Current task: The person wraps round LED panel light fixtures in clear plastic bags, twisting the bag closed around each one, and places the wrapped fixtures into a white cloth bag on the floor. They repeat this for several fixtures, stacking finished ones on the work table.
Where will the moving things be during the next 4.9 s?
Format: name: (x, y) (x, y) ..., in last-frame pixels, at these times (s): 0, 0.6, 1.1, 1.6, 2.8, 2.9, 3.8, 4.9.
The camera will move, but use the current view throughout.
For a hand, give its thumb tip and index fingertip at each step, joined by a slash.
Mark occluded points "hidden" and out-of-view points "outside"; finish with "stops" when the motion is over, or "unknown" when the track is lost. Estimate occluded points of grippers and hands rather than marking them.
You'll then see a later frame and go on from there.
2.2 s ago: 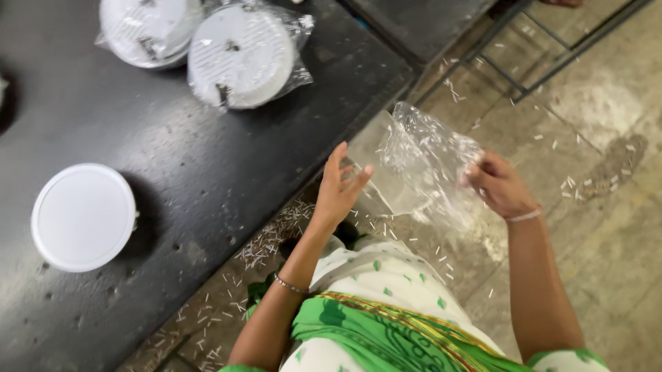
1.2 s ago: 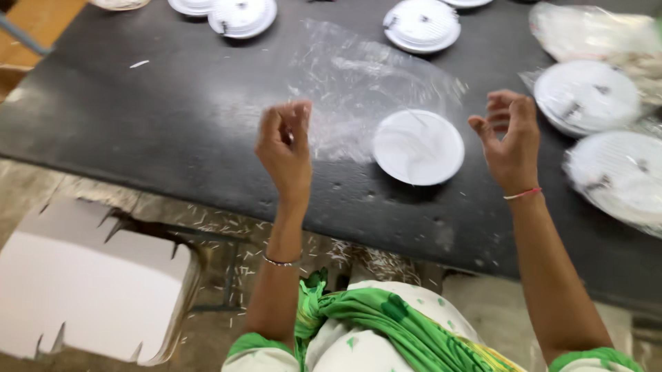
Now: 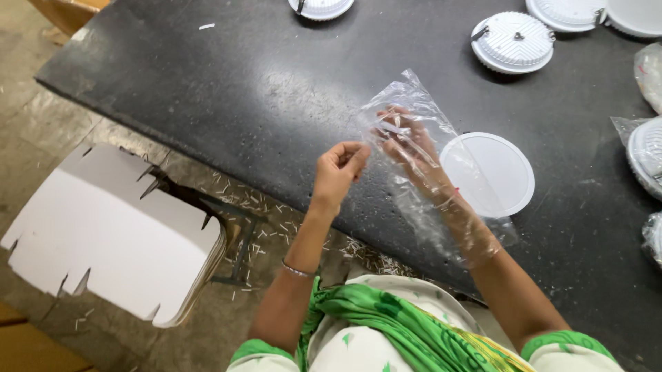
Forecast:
round white LED panel light: (488, 174) (488, 174) (488, 174) (511, 151) (469, 226) (471, 218) (448, 169) (503, 257)
clear plastic bag: (429, 165) (359, 171) (361, 179) (350, 163) (430, 164) (437, 167) (457, 176) (500, 239)
left hand: (361, 147)/(355, 142) (344, 148)/(340, 126) (395, 179)/(371, 141) (392, 198)/(403, 172) (496, 224)/(509, 195) (502, 231)/(514, 199) (469, 202)/(481, 197) (504, 203)/(501, 191)
right hand: (387, 146)/(390, 108) (370, 206)/(367, 173) (474, 236)/(461, 220) (541, 182)/(536, 168) (530, 242)/(513, 236) (528, 237)/(512, 230) (494, 197)/(480, 194) (498, 214)/(487, 218)

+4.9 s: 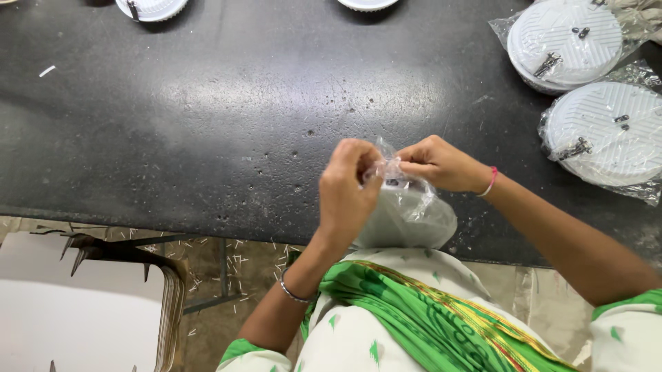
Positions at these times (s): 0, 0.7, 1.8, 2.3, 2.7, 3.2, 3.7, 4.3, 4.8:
round white LED panel light: (405, 215) (408, 217) (609, 95) (620, 98) stops
clear plastic bag: (401, 196) (407, 202) (604, 96) (618, 98) stops
clear plastic bag: hidden hidden hidden hidden hidden hidden hidden (617, 341) (654, 287)
white cloth sack: (538, 300) (538, 300) (538, 300) (538, 300) (545, 294) (517, 316) outside (562, 309) (562, 309)
left hand: (383, 166)/(375, 154) (390, 177)/(399, 162) (319, 185)/(314, 161) (393, 227)/(399, 209) (521, 317)/(531, 294) (510, 292)/(528, 268) (615, 368)/(661, 344) (593, 322)/(604, 282) (597, 221)/(595, 210)
right hand: (397, 169)/(393, 175) (397, 167)/(393, 179) (628, 139)/(645, 140) outside (509, 325)/(497, 335) (529, 368)/(522, 369) (546, 337)/(544, 329) (644, 338)/(653, 334) outside

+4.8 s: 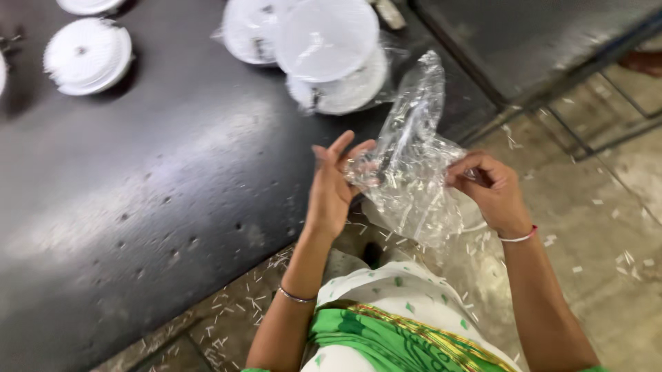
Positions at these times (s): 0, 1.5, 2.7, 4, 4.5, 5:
round white LED panel light: (88, 56) (100, 52) (201, 98) (203, 198) (192, 183) (246, 167)
clear plastic bag: (412, 165) outside outside (23, 271) (23, 271) (69, 242)
left hand: (324, 152)/(350, 135) (99, 260)/(101, 258) (108, 247)/(94, 213) (132, 215)/(162, 206) (102, 201)/(148, 186) (150, 216)/(151, 174)
right hand: (454, 182)/(455, 174) (102, 61)/(129, 52) (223, 108)/(214, 98) (225, 201)/(189, 194) (217, 202)/(186, 205) (275, 157)/(268, 148)

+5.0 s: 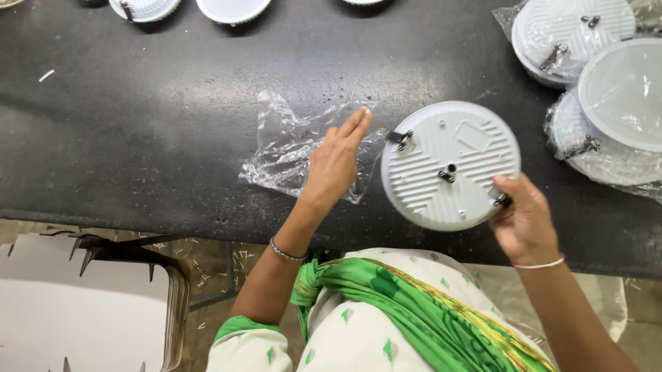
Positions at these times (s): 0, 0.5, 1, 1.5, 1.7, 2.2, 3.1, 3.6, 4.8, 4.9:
round white LED panel light: (451, 165) (411, 182) (398, 174) (398, 150) (395, 146) (412, 214) (421, 218) (412, 219) outside outside
clear plastic bag: (305, 150) (321, 147) (380, 156) (409, 157) (403, 151) (415, 173) (420, 200) (414, 207) outside outside
left hand: (338, 152)/(366, 116) (397, 196)/(425, 151) (450, 219)/(489, 181) (389, 224)/(413, 174) (416, 197)/(416, 193) (359, 141)/(372, 150) (416, 177)/(403, 153) (405, 177)/(414, 165) (327, 166)/(334, 148) (333, 170)/(341, 153)
right hand: (501, 181)/(494, 166) (451, 190)/(444, 181) (450, 181)/(439, 174) (435, 161)/(429, 152) (445, 154)/(423, 150) (458, 163)/(437, 161) (417, 172)/(405, 169) (415, 170)/(413, 170) (635, 122)/(647, 115) (626, 130)/(635, 122)

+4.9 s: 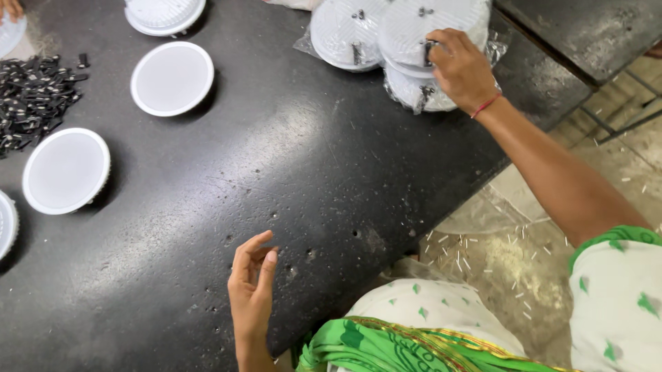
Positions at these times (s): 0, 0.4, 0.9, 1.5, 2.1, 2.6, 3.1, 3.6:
round white LED panel light: (430, 23) (412, 32) stops
clear plastic bag: (430, 25) (412, 34) stops
clear plastic bag: hidden hidden hidden hidden hidden (591, 166) (398, 168) (256, 295)
white cloth sack: (491, 205) (491, 205) (511, 206) (586, 233) (455, 206) stops
left hand: (272, 254)/(267, 235) (365, 235)/(363, 216) (490, 209)/(482, 189) (539, 223)/(556, 194) (559, 186)/(555, 151) (567, 181)/(527, 129) (315, 173)/(324, 167) (363, 280)/(370, 276)
right hand: (437, 66)/(437, 59) (571, 97)/(573, 92) (519, 244)/(515, 251) (544, 230)/(538, 227) (521, 209)/(527, 197) (642, 180)/(656, 170) (476, 144)/(471, 137) (282, 247)/(254, 235)

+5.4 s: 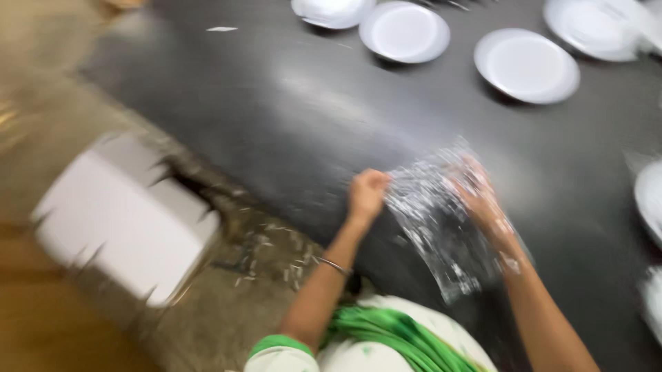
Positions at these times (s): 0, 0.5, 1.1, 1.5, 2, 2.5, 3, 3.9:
round white LED panel light: (526, 65) (526, 65) (526, 65) (526, 65) (526, 65) (520, 64) (483, 182) (468, 201)
clear plastic bag: (445, 217) (436, 198) (427, 176) (420, 191) (418, 182) (410, 160) (398, 154) (387, 156)

